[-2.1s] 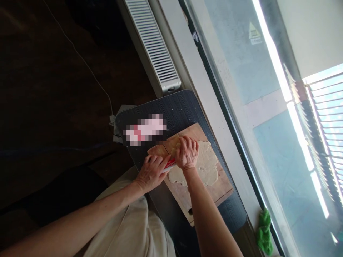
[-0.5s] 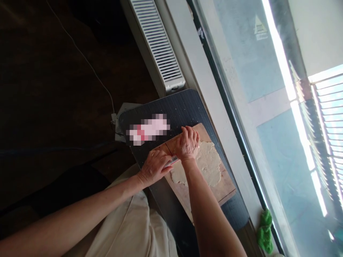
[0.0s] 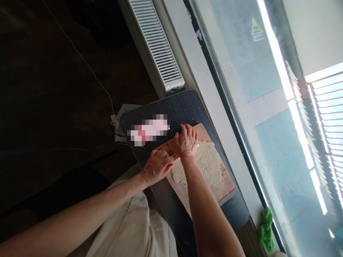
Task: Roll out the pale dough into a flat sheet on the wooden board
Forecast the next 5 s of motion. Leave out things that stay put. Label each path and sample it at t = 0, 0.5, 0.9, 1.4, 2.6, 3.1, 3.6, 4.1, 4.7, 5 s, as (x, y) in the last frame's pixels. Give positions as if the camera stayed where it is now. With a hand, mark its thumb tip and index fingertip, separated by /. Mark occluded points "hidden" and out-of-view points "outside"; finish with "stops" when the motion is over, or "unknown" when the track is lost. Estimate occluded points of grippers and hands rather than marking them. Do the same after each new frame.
left hand: (172, 166)/(173, 162) (173, 166)/(175, 161) (172, 163)/(174, 156) (173, 164)/(175, 156) (176, 163)/(175, 160) (177, 161)/(173, 160) (176, 160)/(172, 159) (175, 159)/(171, 157) (176, 157)/(174, 153) (178, 159)/(177, 154)
right hand: (180, 136)/(182, 128) (181, 138)/(183, 131) (177, 131)/(180, 124) (178, 133)/(181, 126) (182, 135)/(185, 127) (180, 132)/(185, 124) (178, 129)/(183, 122) (177, 128)/(182, 121) (175, 127)/(178, 120) (181, 130)/(182, 123)

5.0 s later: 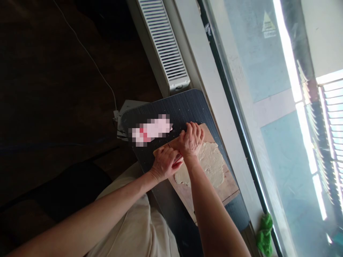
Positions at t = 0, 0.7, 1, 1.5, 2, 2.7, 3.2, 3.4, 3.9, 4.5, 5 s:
wooden rolling pin with red and white label: (176, 159) (164, 157) (164, 156) (195, 183) (193, 193) (197, 194) (199, 190) (196, 196) stops
left hand: (179, 161)/(179, 156) (166, 150)/(161, 151) (166, 160)/(166, 154) (212, 172)/(217, 164) (198, 179)/(207, 170) (202, 176)/(213, 168) (210, 171)/(220, 161) (199, 178)/(211, 169) stops
right hand: (184, 132)/(186, 124) (176, 117)/(176, 110) (188, 149)/(182, 140) (196, 197)/(200, 190) (190, 200)/(195, 193) (196, 205)/(201, 197) (198, 202)/(204, 195) (196, 207)/(200, 199) (195, 205)/(200, 197) (195, 209)/(200, 200) (194, 208)/(200, 201)

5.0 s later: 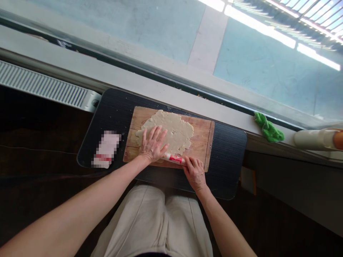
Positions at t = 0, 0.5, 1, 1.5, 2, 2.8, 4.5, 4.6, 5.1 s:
wooden rolling pin with red and white label: (175, 159) (174, 161) (174, 162) (180, 153) (180, 153) (183, 147) (178, 142) stops
left hand: (168, 145)/(168, 131) (168, 146)/(168, 133) (169, 146)/(170, 132) (173, 140)/(173, 127) (175, 141)/(176, 128) (181, 129)/(180, 116) unknown
right hand: (186, 166)/(185, 157) (186, 167)/(186, 159) (186, 168)/(185, 159) (190, 160)/(190, 152) (192, 160)/(190, 152) (196, 157)/(196, 148) (198, 156)/(197, 149) (198, 155)/(197, 150) (199, 150)/(197, 150)

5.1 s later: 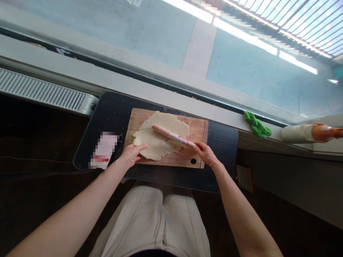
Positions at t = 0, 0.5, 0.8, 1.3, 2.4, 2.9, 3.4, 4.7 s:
wooden rolling pin with red and white label: (176, 138) (187, 143) (193, 149) (192, 146) (200, 138) (206, 140) (203, 139) (206, 139)
left hand: (149, 146)/(147, 142) (153, 136)/(151, 134) (147, 145)/(146, 144) (145, 135)/(142, 128) (154, 119)/(151, 118) (165, 120)/(161, 118) unknown
right hand: (194, 146)/(192, 147) (196, 158)/(196, 161) (205, 164)/(204, 160) (203, 158)/(202, 154) (206, 144)/(208, 148) (216, 143)/(218, 148) stops

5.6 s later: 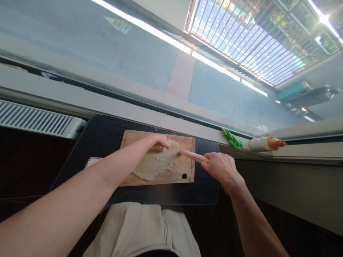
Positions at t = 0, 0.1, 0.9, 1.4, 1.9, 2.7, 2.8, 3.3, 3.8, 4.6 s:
wooden rolling pin with red and white label: (197, 157) (197, 157) (197, 143) (137, 133) (142, 127) stops
left hand: (171, 141)/(169, 141) (169, 146)/(168, 145) (171, 144)/(169, 141) (140, 135)/(141, 130) (144, 129)/(147, 125) (148, 173)/(149, 168) stops
right hand: (204, 160)/(207, 165) (204, 160)/(207, 164) (204, 157)/(204, 149) (175, 150)/(177, 144) (170, 153)/(173, 153) (170, 156)/(171, 157) (170, 156)/(171, 157) (168, 157)/(169, 158) (165, 158)/(167, 157) (166, 156)/(166, 157)

